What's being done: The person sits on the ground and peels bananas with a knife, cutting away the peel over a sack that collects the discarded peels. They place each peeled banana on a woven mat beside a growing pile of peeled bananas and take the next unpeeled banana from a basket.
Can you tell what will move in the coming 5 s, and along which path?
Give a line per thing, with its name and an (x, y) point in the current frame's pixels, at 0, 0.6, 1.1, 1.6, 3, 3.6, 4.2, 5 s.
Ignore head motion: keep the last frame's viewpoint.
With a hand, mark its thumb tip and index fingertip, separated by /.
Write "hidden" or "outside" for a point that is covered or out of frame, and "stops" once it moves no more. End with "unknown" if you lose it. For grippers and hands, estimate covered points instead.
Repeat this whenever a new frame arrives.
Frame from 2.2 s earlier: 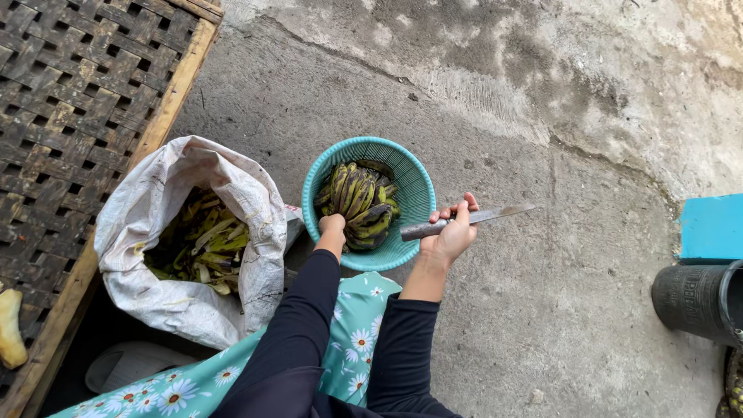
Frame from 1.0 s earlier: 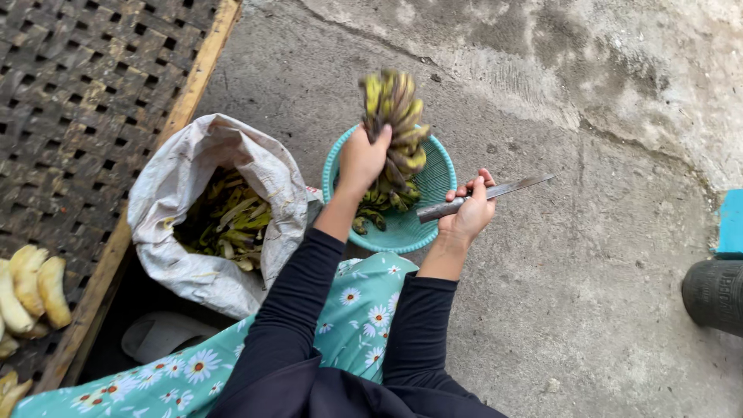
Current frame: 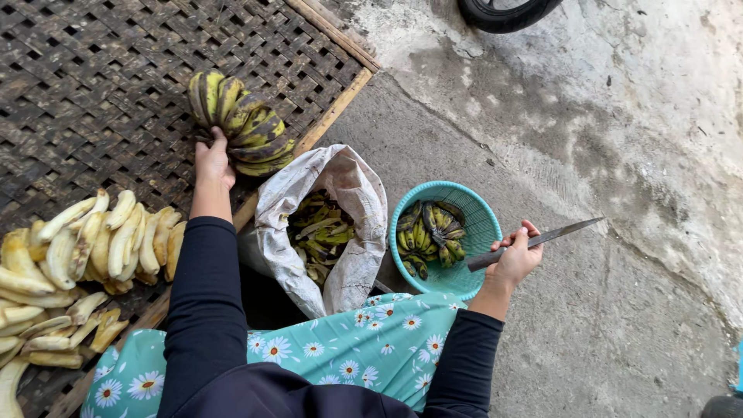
kitchen knife: (534, 242) (530, 238) (454, 217) (379, 225) (368, 218) (371, 220) (355, 218) (409, 240)
large bunch of green bananas: (241, 123) (241, 126) (237, 121) (230, 125) (231, 126) (221, 129) (222, 131) (211, 150)
single banana: hidden hidden hidden hidden hidden hidden (214, 134) (374, 233)
left hand: (216, 116)/(213, 118) (225, 127)/(198, 137) (215, 123)/(199, 120) (205, 117)/(190, 126) (177, 134)/(168, 142) (185, 105)/(183, 114) (157, 82)/(166, 80) (336, 219)/(320, 208)
right hand: (526, 229)/(526, 224) (521, 227)/(522, 223) (438, 209)/(437, 205) (360, 227)/(356, 221) (351, 221)/(349, 216) (355, 224)/(351, 219) (325, 220)/(341, 191) (374, 244)/(387, 227)

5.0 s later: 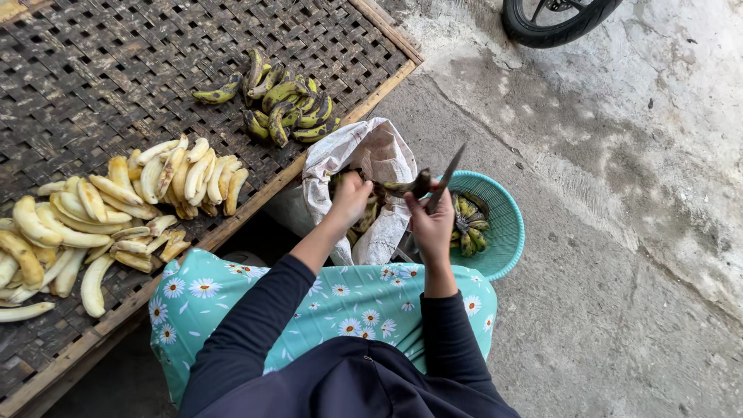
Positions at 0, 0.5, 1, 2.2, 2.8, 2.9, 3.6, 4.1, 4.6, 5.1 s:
kitchen knife: (437, 195) (357, 195) (353, 194) (369, 193) (408, 188) (414, 181) (397, 190) (404, 189) (389, 191) (382, 194)
single banana: (406, 187) (344, 186) (346, 187) (304, 172) (356, 206) (356, 216) (375, 186) (354, 192) (352, 192) (340, 204)
left hand: (373, 181)/(360, 174) (338, 189)/(327, 169) (341, 197)/(346, 177) (312, 175)/(289, 153) (349, 212)/(359, 190) (349, 225)/(365, 202) (351, 198)/(351, 180) (360, 205)/(356, 184) (354, 200)/(343, 177) (348, 214)/(348, 177)
right hand: (405, 196)/(418, 182) (362, 209)/(372, 174) (355, 208)/(364, 187) (361, 198)/(364, 191) (400, 182)/(400, 182) (406, 178)/(406, 180) (379, 189)/(378, 191) (388, 183)/(386, 186) (368, 190)/(365, 187) (368, 191)/(365, 194)

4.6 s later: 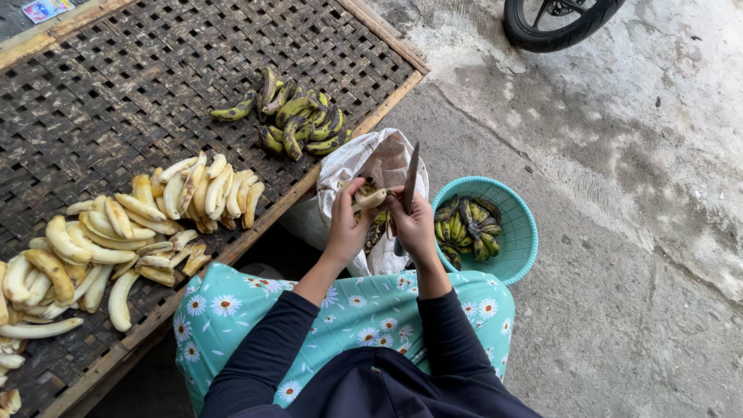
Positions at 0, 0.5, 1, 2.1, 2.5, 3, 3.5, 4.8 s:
kitchen knife: (407, 197) (400, 201) (432, 194) (317, 235) (316, 235) (315, 234) (322, 237) hidden
single banana: (370, 200) (359, 212) (334, 207) (299, 207) (299, 208) (285, 206) (303, 213) (332, 221)
left hand: (372, 208)/(361, 186) (368, 222)/(366, 186) (322, 180)/(345, 180) (267, 186)/(288, 179) (266, 186)/(286, 181) (253, 187)/(274, 179) (269, 187)/(291, 184) (309, 196)/(333, 191)
right hand: (387, 198)/(384, 195) (387, 199)/(384, 201) (417, 185)/(414, 183) (330, 249)/(319, 222) (331, 250)/(319, 223) (331, 251)/(320, 222) (332, 248)/(323, 219) (344, 231)/(334, 204)

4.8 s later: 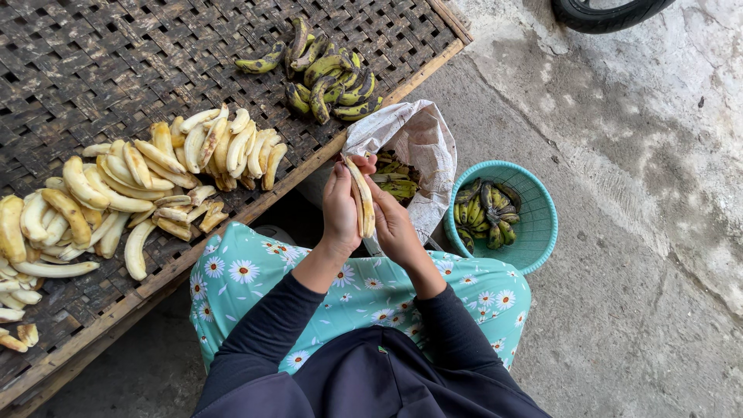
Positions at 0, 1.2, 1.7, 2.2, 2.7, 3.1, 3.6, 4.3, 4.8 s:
kitchen knife: hidden (441, 154) (429, 149) (438, 165) (392, 182) (385, 188) (389, 184) (424, 185) (444, 186)
single banana: (362, 194) (235, 84) (243, 92) (251, 100) stops
single banana: (260, 63) (260, 63) (274, 58) (307, 30) (376, 167) (368, 176) (364, 177) (374, 162) (397, 189)
left hand: (338, 164)/(363, 162) (230, 73)/(211, 53) (266, 65)/(259, 44) (314, 19)/(316, 22) (377, 160)/(390, 160) (373, 162)/(391, 168) (387, 170)/(394, 171) (374, 164)/(379, 163) (399, 191)/(410, 190)
right hand: (370, 204)/(364, 176) (437, 168)/(457, 139) (431, 165)/(448, 141) (427, 171)/(448, 140) (397, 197)/(417, 156) (383, 200)/(405, 165) (387, 199)/(412, 171) (406, 193)/(402, 182) (448, 163)/(449, 154)

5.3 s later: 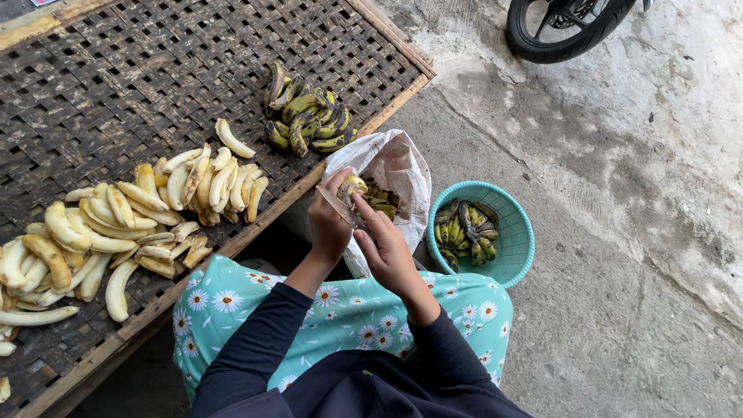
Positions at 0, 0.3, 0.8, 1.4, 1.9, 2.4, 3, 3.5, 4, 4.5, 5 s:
kitchen knife: (347, 214) (351, 212) (407, 202) (348, 214) (408, 200) (356, 212) (398, 208) (384, 199) (408, 199) (379, 202) (402, 203)
single banana: (352, 189) (352, 189) (356, 193) (360, 190) (346, 188) (364, 191) (350, 181) (369, 195) (372, 209) (358, 198) (364, 208)
left hand: (358, 192)/(349, 170) (356, 192)/(348, 174) (366, 199)/(353, 172) (351, 195)/(348, 179) (357, 191)/(343, 173) (355, 198)/(351, 180) (352, 187)/(337, 165) (370, 200)/(370, 194) (360, 199)/(372, 194) (349, 200)/(350, 193) (372, 208)/(362, 187)
right hand: (356, 233)/(357, 195) (358, 230)/(356, 196) (412, 188)/(399, 194) (362, 233)/(357, 194) (414, 194)/(401, 190) (367, 228)/(366, 191) (400, 199)/(391, 190) (378, 209)/(380, 198) (398, 197)/(389, 198) (375, 207)/(380, 205) (390, 202)/(384, 208)

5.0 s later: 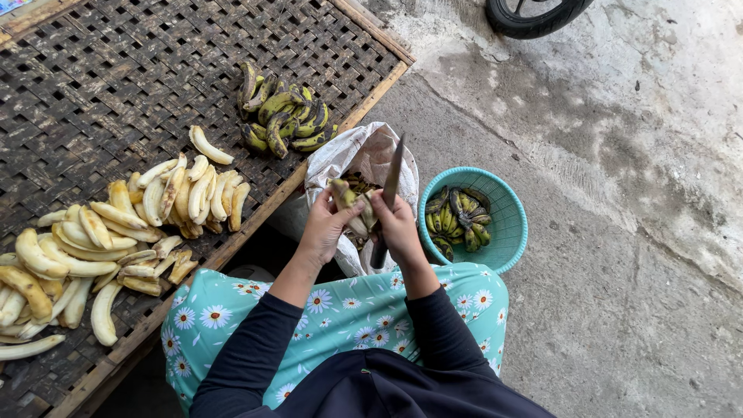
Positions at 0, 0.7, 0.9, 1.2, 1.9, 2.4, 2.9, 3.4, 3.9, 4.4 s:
kitchen knife: (389, 197) (322, 223) (305, 229) (305, 225) hidden hidden (495, 182) (467, 190) (374, 182) (370, 180)
single banana: (349, 206) (293, 195) (283, 194) (285, 196) (319, 208) (326, 203) (209, 112) (210, 145) stops
single banana: hidden hidden hidden hidden hidden hidden hidden (276, 107) (373, 170) (364, 195)
left hand: (358, 205)/(347, 184) (265, 172)/(279, 166) (253, 173)/(268, 158) (252, 171)/(270, 160) (294, 182)/(311, 176) (332, 181)/(336, 168) (220, 123)/(190, 100) (285, 131)/(263, 118) (368, 178)/(368, 152) (358, 199)/(358, 179)
right hand: (376, 198)/(371, 204) (333, 237)/(326, 204) (321, 244)/(310, 212) (322, 239)/(311, 210) (334, 228)/(325, 199) (347, 215)/(347, 178) (490, 193)/(519, 170) (468, 184)/(481, 165) (380, 199)/(393, 162) (380, 197)/(371, 189)

